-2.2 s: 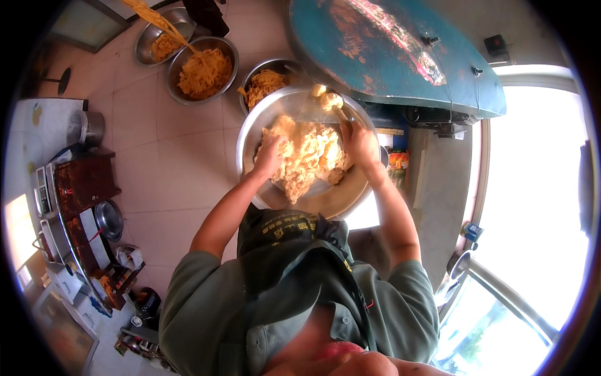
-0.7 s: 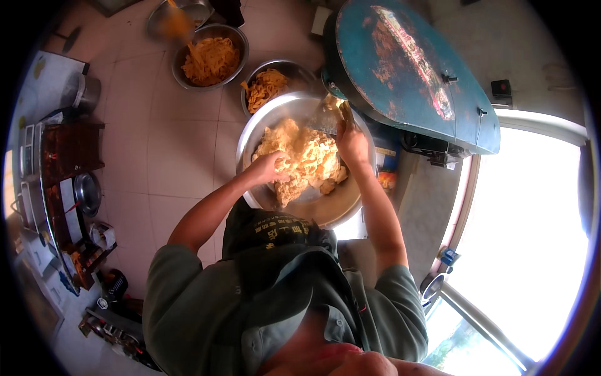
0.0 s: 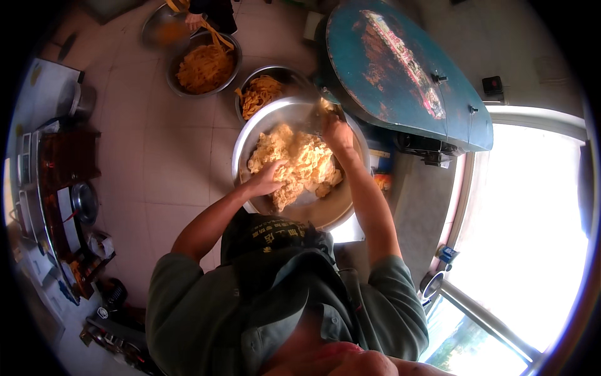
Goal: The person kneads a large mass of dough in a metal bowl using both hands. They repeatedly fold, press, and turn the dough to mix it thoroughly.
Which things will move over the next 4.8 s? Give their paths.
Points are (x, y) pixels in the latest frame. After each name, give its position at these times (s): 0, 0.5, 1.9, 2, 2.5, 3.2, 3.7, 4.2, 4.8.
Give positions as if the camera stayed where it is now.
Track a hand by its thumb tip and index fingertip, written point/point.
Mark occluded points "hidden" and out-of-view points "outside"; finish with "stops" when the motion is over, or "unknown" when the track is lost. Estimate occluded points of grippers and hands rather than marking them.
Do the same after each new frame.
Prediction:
small flat dough scraper: (337, 113) (336, 117) (310, 171) (310, 170) (314, 167) (337, 116) (333, 117) (331, 111) (332, 112)
left hand: (280, 182)/(282, 162) (298, 176)/(297, 159) (291, 173)/(297, 162) (290, 174)/(294, 165) (276, 179)/(275, 161) (271, 181)/(270, 164) (262, 181)/(269, 170) (264, 178)/(266, 166) (264, 178)/(265, 168)
right hand: (324, 118)/(329, 120) (329, 117)/(328, 110) (316, 180)/(308, 166) (316, 177)/(308, 164) (322, 173)/(314, 160) (331, 117)/(336, 119) (324, 115)/(331, 114) stops

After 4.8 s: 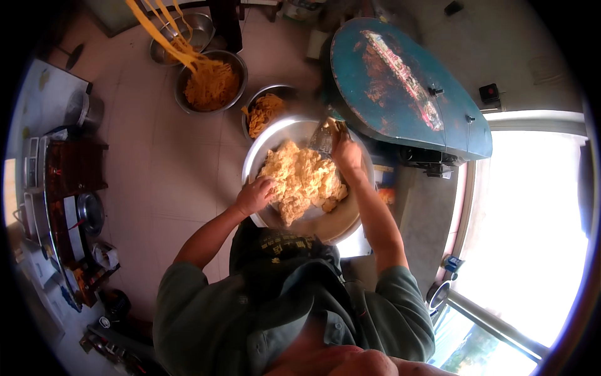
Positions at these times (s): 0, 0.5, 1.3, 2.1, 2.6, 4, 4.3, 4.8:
large mass of yellow dough: (300, 180) (303, 181) (308, 183) (311, 186) (307, 187) stops
small flat dough scraper: (340, 131) (341, 130) (331, 136) (352, 184) (339, 183) (348, 139) (344, 134) (344, 137)
left hand: (274, 193)/(275, 183) (275, 194)/(276, 184) (285, 193)/(284, 181) (316, 155)/(308, 154) (305, 173)/(301, 172) (279, 173)/(285, 160) (273, 168)/(281, 159) (274, 171)/(280, 164)
right hand: (332, 132)/(340, 135) (333, 133)/(337, 135) (334, 134)/(334, 132) (354, 195)/(357, 193) (342, 199)/(346, 197) (344, 137)/(346, 133) (334, 133)/(339, 129) (342, 140)/(342, 132)

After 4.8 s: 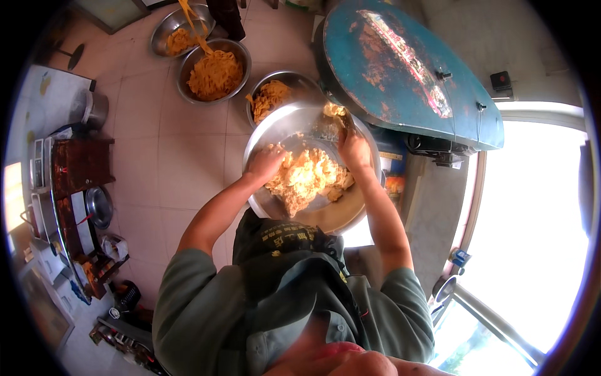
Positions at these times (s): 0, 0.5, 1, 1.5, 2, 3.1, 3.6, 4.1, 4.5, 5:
small flat dough scraper: (347, 123) (342, 116) (344, 116) (339, 148) (314, 179) (346, 124) (348, 117) (344, 123) (341, 112) (343, 122)
left hand: (276, 159)/(282, 152) (276, 166)/(279, 154) (294, 184)/(300, 172) (295, 180)/(294, 167) (301, 182)/(294, 168) (300, 187)/(313, 174) (303, 191)/(309, 174) (295, 191)/(299, 177) (290, 186)/(289, 176) (286, 185)/(289, 172)
right hand: (344, 126)/(345, 117) (332, 125)/(338, 129) (336, 124)/(341, 129) (342, 161)/(345, 157) (318, 188)/(321, 187) (347, 128)/(340, 118) (344, 118)/(348, 118) (336, 124)/(342, 125) (334, 114)/(338, 119) (335, 123)/(341, 123)

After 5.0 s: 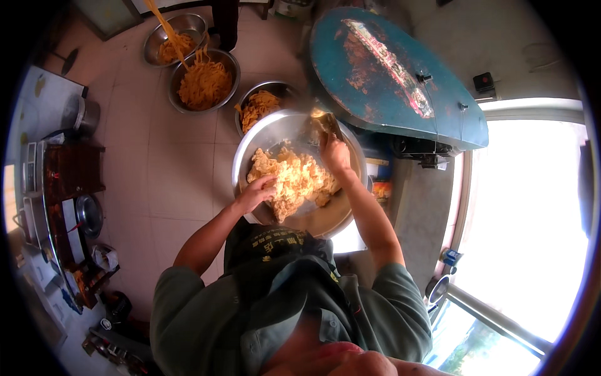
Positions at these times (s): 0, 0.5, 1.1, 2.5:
left hand: (275, 190)/(277, 178) (275, 191)/(273, 178) (277, 196)/(276, 180) (281, 179)/(286, 161)
right hand: (322, 128)/(327, 128) (326, 121)/(329, 118) (322, 122)/(323, 118) (331, 141)/(332, 135)

